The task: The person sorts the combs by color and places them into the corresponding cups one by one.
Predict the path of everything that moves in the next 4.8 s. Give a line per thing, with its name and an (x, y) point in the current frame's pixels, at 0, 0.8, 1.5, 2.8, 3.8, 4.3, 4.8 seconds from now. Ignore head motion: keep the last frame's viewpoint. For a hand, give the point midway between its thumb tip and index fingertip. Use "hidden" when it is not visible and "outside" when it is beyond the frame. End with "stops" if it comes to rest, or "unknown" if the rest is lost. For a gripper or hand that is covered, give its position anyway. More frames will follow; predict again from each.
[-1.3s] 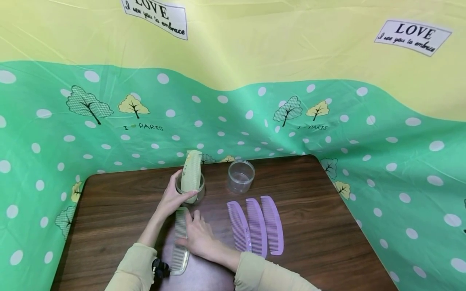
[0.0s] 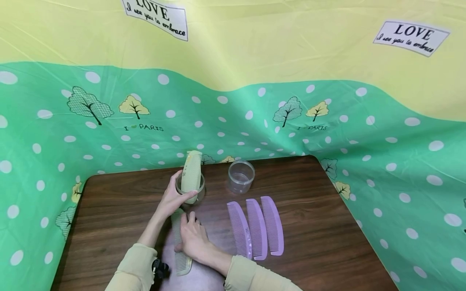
light green comb: (181, 242) (186, 244) (194, 247) (200, 241) (204, 215) (204, 204) (206, 187)
right hand: (186, 233) (190, 234) (197, 235) (205, 230) (212, 204) (214, 195) (217, 179)

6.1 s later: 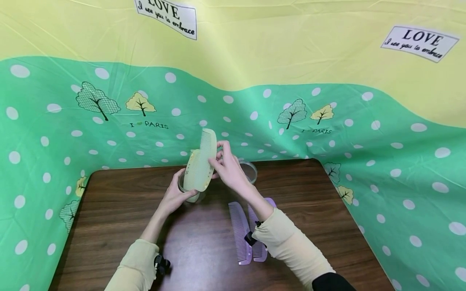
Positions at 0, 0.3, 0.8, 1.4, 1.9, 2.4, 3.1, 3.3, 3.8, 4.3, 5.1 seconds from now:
light green comb: (205, 160) (203, 159) (198, 163) (194, 169) (193, 173) (192, 174) (193, 177) (194, 177) stops
right hand: (217, 153) (215, 150) (210, 155) (206, 160) (204, 163) (203, 166) (204, 169) (206, 170) (209, 170) (211, 171) (222, 182)

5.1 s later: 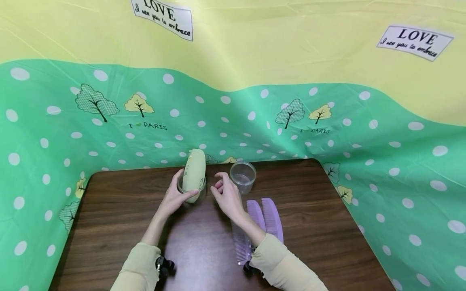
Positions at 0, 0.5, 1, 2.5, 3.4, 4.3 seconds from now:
right hand: (220, 182) (231, 187) (247, 188) (271, 195) (276, 202) (278, 214)

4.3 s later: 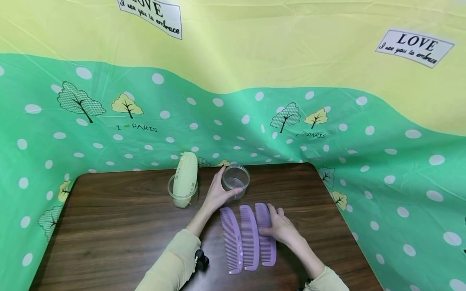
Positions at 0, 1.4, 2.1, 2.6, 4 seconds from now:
purple comb: (267, 234) (266, 234) (266, 235) (268, 233) (263, 205)
clear plastic cup: (235, 181) (233, 184) (229, 188) stops
right hand: (272, 219) (272, 222) (273, 222) (276, 217) (277, 188)

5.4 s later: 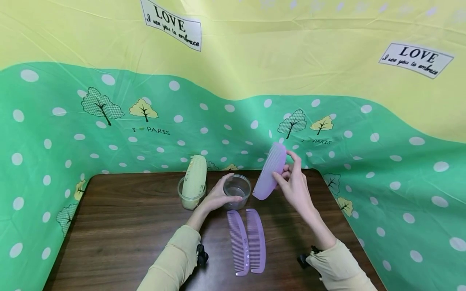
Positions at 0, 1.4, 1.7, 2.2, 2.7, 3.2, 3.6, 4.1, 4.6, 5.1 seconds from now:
purple comb: (270, 171) (252, 165) (250, 166) (247, 169) (245, 172) (244, 175) (244, 177) stops
right hand: (287, 163) (268, 158) (265, 159) (261, 162) (258, 164) (257, 167) (257, 169) stops

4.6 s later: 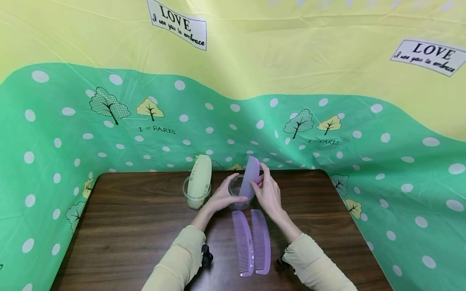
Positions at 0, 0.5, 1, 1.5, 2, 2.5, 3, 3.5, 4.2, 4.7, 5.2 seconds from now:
right hand: (263, 173) (263, 172) (263, 175) (266, 174) (268, 178) (270, 188) (269, 199) (268, 208) (267, 216) (267, 220) (267, 223)

